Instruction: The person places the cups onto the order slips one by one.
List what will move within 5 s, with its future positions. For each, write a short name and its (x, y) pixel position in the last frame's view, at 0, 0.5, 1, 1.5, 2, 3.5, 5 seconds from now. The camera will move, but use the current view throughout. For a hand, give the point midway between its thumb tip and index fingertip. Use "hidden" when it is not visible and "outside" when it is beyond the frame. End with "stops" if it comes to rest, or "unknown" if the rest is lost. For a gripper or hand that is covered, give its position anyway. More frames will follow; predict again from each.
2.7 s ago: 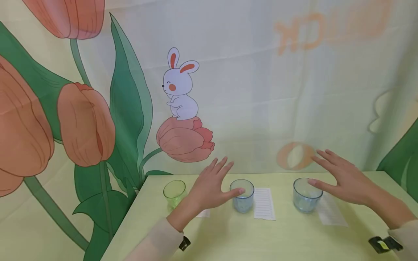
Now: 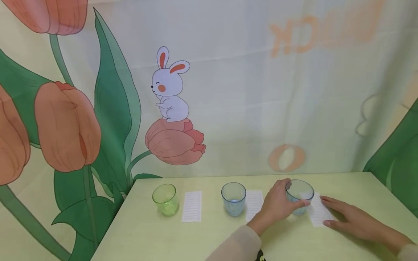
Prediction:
large blue transparent cup: (300, 196) (305, 196) (316, 195) (318, 197) (320, 197) stops
left hand: (293, 185) (298, 184) (307, 184) (309, 185) (310, 185) (314, 187) (242, 171)
right hand: (313, 203) (314, 203) (314, 203) (314, 202) (314, 202) (316, 202) (298, 174)

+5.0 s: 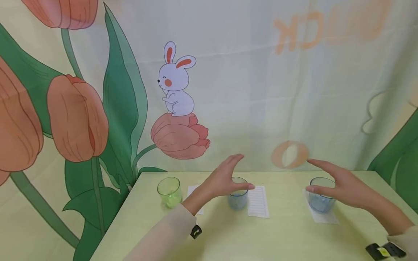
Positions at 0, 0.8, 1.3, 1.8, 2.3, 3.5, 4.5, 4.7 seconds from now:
small blue transparent cup: (238, 194) (238, 194) (238, 194) (238, 194) (238, 194) (242, 189) (258, 189) (257, 190)
left hand: (246, 167) (231, 167) (230, 174) (231, 183) (232, 182) (238, 178) (253, 179) (253, 179)
right hand: (301, 171) (284, 172) (272, 181) (263, 191) (260, 194) unknown

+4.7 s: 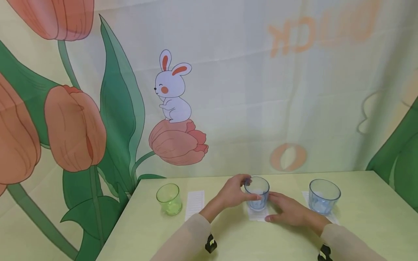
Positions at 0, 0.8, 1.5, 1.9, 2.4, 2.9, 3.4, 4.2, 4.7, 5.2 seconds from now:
left hand: (252, 182) (252, 184) (253, 184) (252, 184) (242, 179) (229, 169) (206, 162) (175, 173) (170, 183) (172, 186)

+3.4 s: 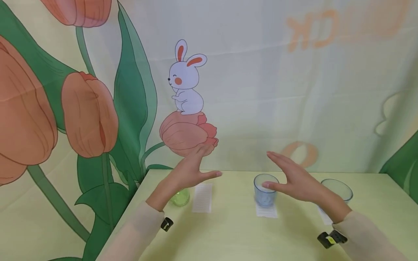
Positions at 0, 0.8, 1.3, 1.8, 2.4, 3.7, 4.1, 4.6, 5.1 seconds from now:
green transparent cup: (179, 194) (179, 194) (179, 194) (179, 194) (178, 189) (178, 190) (190, 186) (199, 186) (200, 187)
left hand: (216, 156) (184, 165) (179, 175) (180, 178) (180, 179) (181, 179) (192, 177) (201, 176) (202, 177)

